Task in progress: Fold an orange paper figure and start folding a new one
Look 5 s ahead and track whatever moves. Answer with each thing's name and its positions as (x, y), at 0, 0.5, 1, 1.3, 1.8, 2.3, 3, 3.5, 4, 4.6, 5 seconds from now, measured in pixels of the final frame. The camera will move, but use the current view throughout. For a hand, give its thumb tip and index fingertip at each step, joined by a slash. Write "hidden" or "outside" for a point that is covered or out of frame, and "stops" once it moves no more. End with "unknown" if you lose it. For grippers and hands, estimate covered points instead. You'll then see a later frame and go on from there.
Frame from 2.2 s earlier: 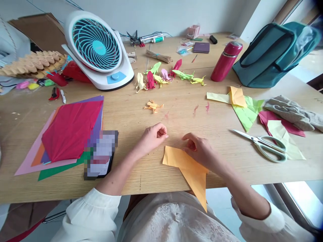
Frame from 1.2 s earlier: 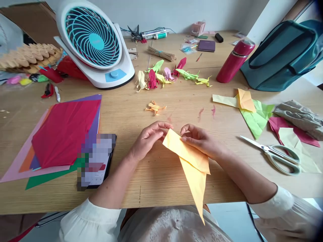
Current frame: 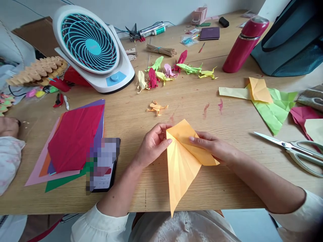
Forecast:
large folded orange paper sheet: (184, 155) (183, 155) (182, 158) (183, 156) (183, 157) (178, 162) (181, 166) (183, 169) (183, 172) stops
left hand: (175, 140)/(173, 129) (176, 140)/(174, 131) (174, 140)/(173, 134) (169, 135)/(169, 136) (166, 135)/(166, 138) (164, 135)/(165, 140) (171, 134)/(172, 137) (173, 139)/(174, 143) (173, 141)/(172, 145) (171, 142)/(171, 142) (170, 140)/(168, 146)
right hand: (187, 138)/(178, 138) (187, 139)/(177, 137) (186, 139)/(175, 137) (186, 139)/(176, 137) (187, 139)/(176, 137) (190, 139)/(174, 140) (177, 145)/(180, 150) (181, 146)/(185, 153) (181, 151)/(184, 157) (182, 153)/(184, 159) (182, 154)/(183, 160)

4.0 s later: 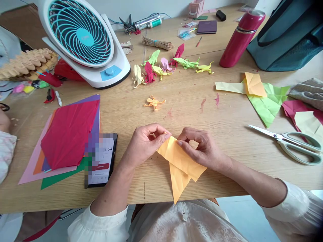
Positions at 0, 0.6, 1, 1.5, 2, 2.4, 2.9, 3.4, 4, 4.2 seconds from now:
large folded orange paper sheet: (180, 163) (181, 164) (181, 164) (180, 165) (180, 166) (180, 171) (183, 169) (179, 166) (163, 153) (162, 152)
left hand: (171, 134)/(170, 138) (168, 135)/(169, 135) (168, 133)/(165, 140) (177, 144)/(173, 145) (173, 144)/(169, 147) (170, 142)/(163, 149) (165, 134)/(158, 141) (174, 136)/(166, 142) (157, 125)/(150, 130) (155, 123)/(148, 129)
right hand: (178, 143)/(181, 150) (179, 146)/(181, 151) (179, 147)/(181, 152) (177, 147)/(179, 152) (177, 150)/(180, 154) (178, 150)/(180, 156) (178, 148)/(183, 153) (176, 144)/(181, 149) (179, 149)/(186, 155) (180, 151)/(190, 157)

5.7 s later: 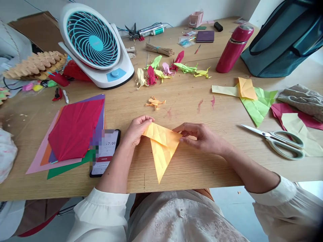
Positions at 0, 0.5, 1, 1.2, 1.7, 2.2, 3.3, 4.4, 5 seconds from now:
large folded orange paper sheet: (163, 147) (166, 145) (165, 143) (165, 142) (177, 146) (174, 146) (173, 141) stops
left hand: (157, 120)/(154, 121) (156, 119)/(155, 122) (145, 105)/(156, 121) (137, 103)/(155, 120) (137, 106)/(155, 118) (163, 131)/(165, 137) (163, 135)/(157, 145) (166, 137)/(168, 140) (169, 138)/(170, 141)
right hand: (180, 139)/(173, 134) (180, 134)/(177, 133) (181, 126)/(182, 133) (183, 125)/(182, 131) (183, 124)/(183, 125) (178, 132)/(177, 124) (180, 130)/(181, 134) (181, 129)/(182, 134) (182, 125)/(180, 132)

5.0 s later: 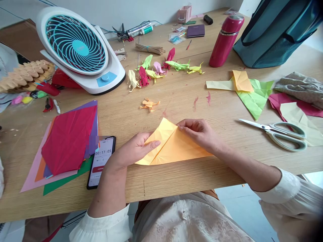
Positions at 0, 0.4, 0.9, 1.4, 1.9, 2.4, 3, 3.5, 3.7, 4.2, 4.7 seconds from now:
large folded orange paper sheet: (170, 145) (167, 140) (169, 149) (170, 153) (166, 155) (167, 157) (168, 157) (166, 156) (167, 157) stops
left hand: (165, 143)/(167, 145) (162, 137)/(164, 137) (162, 133)/(174, 121) (170, 136)/(172, 138) (169, 137)/(167, 139) (170, 139)/(168, 143) (169, 141)/(168, 145) (167, 138)/(159, 142) (169, 139)/(160, 144) (170, 141)/(165, 146) (169, 141)/(168, 146)
right hand: (178, 127)/(177, 133) (173, 136)/(181, 138) (173, 139)/(181, 142) (174, 141)/(182, 145) (173, 141)/(178, 144) (172, 141)/(175, 144) (171, 141)/(175, 144) (175, 140)/(173, 139) stops

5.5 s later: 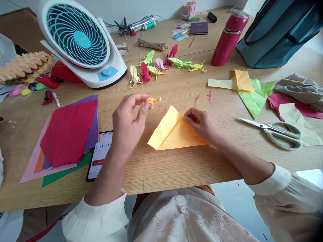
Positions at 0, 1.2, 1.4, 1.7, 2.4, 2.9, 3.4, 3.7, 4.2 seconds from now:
large folded orange paper sheet: (177, 132) (175, 131) (175, 130) (177, 131) (188, 109) (194, 149) (194, 149) stops
left hand: (154, 107)/(156, 103) (207, 162)/(208, 139) (216, 161)/(212, 139) (222, 165)/(217, 141) (159, 141)/(165, 131) (192, 165)/(199, 151) (199, 180)/(199, 155) (204, 184)/(202, 155) (205, 164)/(204, 141)
right hand: (184, 119)/(186, 121) (187, 120)/(187, 121) (187, 120)/(187, 120) (187, 120)/(188, 120) (204, 100)/(203, 104) (212, 164)/(207, 165) (209, 160)/(207, 161) (214, 167)/(205, 164) (214, 168)/(205, 165)

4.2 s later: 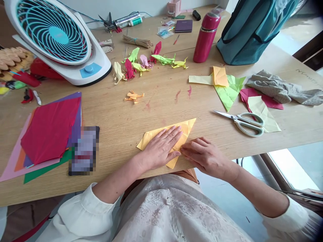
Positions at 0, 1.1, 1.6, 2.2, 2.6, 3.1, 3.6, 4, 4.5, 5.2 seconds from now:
large folded orange paper sheet: (172, 138) (170, 139) (172, 145) (171, 144) (171, 144) (169, 145) (160, 139) (162, 137) (160, 140) (156, 142)
left hand: (181, 154)/(182, 133) (175, 160)/(180, 133) (188, 136)/(189, 117) (193, 122)/(197, 109) (197, 114)/(194, 97) (193, 112)/(190, 94) (174, 121)/(171, 105) (160, 117)/(158, 102) (154, 141)/(161, 133) (146, 161)/(149, 158)
right hand: (187, 156)/(180, 154) (187, 156)/(180, 153) (187, 155)/(181, 153) (187, 156)/(180, 153) (187, 156)/(181, 154) (188, 156)/(181, 153) (189, 156)/(181, 154) (181, 152)/(173, 146) (172, 156)/(168, 153) (170, 161)/(163, 152)

